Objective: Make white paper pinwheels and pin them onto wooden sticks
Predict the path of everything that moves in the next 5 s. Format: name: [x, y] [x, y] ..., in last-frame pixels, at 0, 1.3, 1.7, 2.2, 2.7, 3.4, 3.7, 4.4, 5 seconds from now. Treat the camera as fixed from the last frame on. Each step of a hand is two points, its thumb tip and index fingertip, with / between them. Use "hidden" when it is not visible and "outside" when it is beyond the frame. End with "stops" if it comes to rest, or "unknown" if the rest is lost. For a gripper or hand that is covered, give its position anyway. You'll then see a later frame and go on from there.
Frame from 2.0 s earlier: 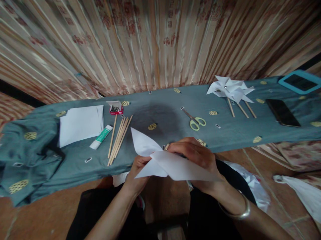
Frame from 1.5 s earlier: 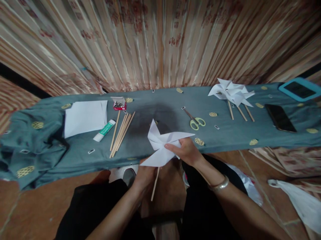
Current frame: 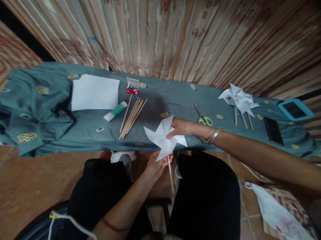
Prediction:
left hand: [172, 154]/[171, 150] [172, 148]/[171, 151] [173, 151]/[170, 151] [172, 150]/[171, 150] [174, 149]/[174, 153] [171, 149]/[173, 157] [171, 149]/[172, 158] [171, 147]/[173, 153] [172, 147]/[174, 153]

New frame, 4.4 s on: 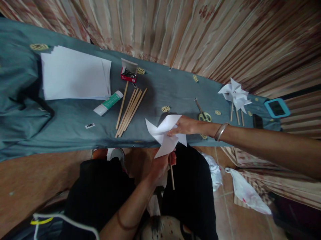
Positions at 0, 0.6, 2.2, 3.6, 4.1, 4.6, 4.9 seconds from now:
white paper pinwheel on a wooden stick: [166, 135] [167, 134] [168, 88] [182, 92] [186, 89] [183, 90] [186, 94]
left hand: [175, 146]/[176, 151] [176, 145]/[176, 151] [170, 111]/[172, 111] [176, 118]/[175, 118] [180, 115]/[179, 112] [180, 114]/[180, 115] [181, 117]/[180, 119]
right hand: [166, 137]/[166, 132] [169, 135]/[167, 131] [166, 129]/[165, 133] [210, 97]/[202, 89] [204, 103]/[194, 108] [223, 105]/[208, 110] [225, 91]/[218, 81]

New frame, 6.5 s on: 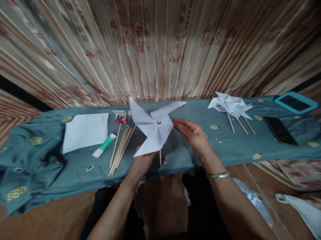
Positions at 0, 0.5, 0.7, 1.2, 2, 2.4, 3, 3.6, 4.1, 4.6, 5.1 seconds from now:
white paper pinwheel on a wooden stick: [158, 123] [160, 122] [161, 123] [160, 123] [160, 123] [166, 126] [165, 126] [155, 118] [178, 103] [215, 100] [215, 104]
left hand: [162, 146]/[162, 142] [163, 146]/[164, 142] [164, 147]/[165, 143] [164, 146]/[166, 144] [164, 147]/[165, 143] [168, 150]/[170, 147] [169, 150]/[170, 151] [164, 142]/[163, 138] [167, 142]/[165, 135] [163, 142]/[161, 137] [160, 144]/[159, 139]
right hand: [178, 125]/[174, 121] [174, 130]/[174, 126] [177, 127]/[176, 124] [175, 130]/[173, 128] [188, 122]/[179, 122] [193, 118]/[191, 116] [184, 124]/[184, 125] [163, 157]/[162, 152] [182, 139]/[182, 138] [215, 120]/[218, 122] [221, 120]/[220, 122]

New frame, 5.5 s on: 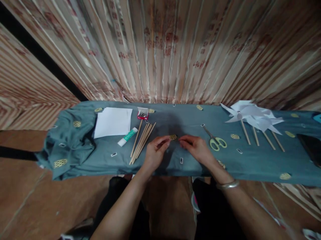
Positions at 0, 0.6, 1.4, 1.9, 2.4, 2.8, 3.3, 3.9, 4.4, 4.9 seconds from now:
square sheet of white paper: [113, 122] [113, 122] [113, 122] [113, 124] [113, 123] [111, 123] [145, 130] [169, 154] [176, 153] [178, 150]
left hand: [171, 143]/[171, 138] [162, 151]/[163, 151] [150, 141]/[155, 143] [164, 152]/[163, 159] [160, 151]/[162, 160] [166, 153]/[167, 160] [152, 139]/[153, 137] [145, 134]/[155, 136] [163, 151]/[163, 141] [175, 171]/[179, 165]
right hand: [180, 142]/[178, 142] [158, 145]/[152, 174] unknown

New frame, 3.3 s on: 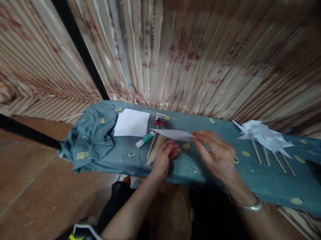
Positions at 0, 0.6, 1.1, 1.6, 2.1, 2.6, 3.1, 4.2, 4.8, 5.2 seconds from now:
square sheet of white paper: [174, 135] [190, 160] [193, 161] [195, 158] [190, 157] [184, 154] [181, 153] [182, 153] [182, 154] [183, 155]
left hand: [174, 143]/[174, 142] [170, 139]/[175, 141] [181, 157]/[182, 148] [192, 178]/[196, 174] [182, 170]/[183, 167] [180, 167]/[183, 152] [185, 177]/[188, 162] [183, 181]/[186, 163] [174, 176]/[178, 169] [173, 172]/[173, 170]
right hand: [193, 142]/[188, 140] [211, 177]/[201, 169] [205, 177]/[198, 173] [201, 178]/[196, 175] [206, 163]/[201, 162] [192, 150]/[188, 148] [187, 148]/[184, 145] [185, 157]/[190, 144] [200, 148]/[205, 139] [204, 147]/[202, 140]

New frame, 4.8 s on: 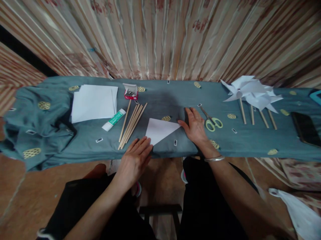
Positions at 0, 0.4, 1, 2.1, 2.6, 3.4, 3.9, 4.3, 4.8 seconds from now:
square sheet of white paper: [160, 130] [160, 131] [169, 117] [169, 137] [168, 133] [166, 131] stops
left hand: [149, 154]/[154, 147] [147, 151]/[148, 149] [152, 142]/[147, 120] [164, 150]/[168, 150] [159, 144]/[160, 146] [158, 137]/[156, 129] [170, 149]/[170, 135] [171, 149]/[169, 134] [171, 152]/[169, 135]
right hand: [179, 120]/[185, 109] [183, 118]/[181, 110] [186, 120]/[185, 118] [185, 145]/[177, 143] [181, 136]/[178, 137] [176, 128]/[174, 128] [175, 127]/[174, 128] [175, 127]/[174, 127] [170, 135]/[175, 122]

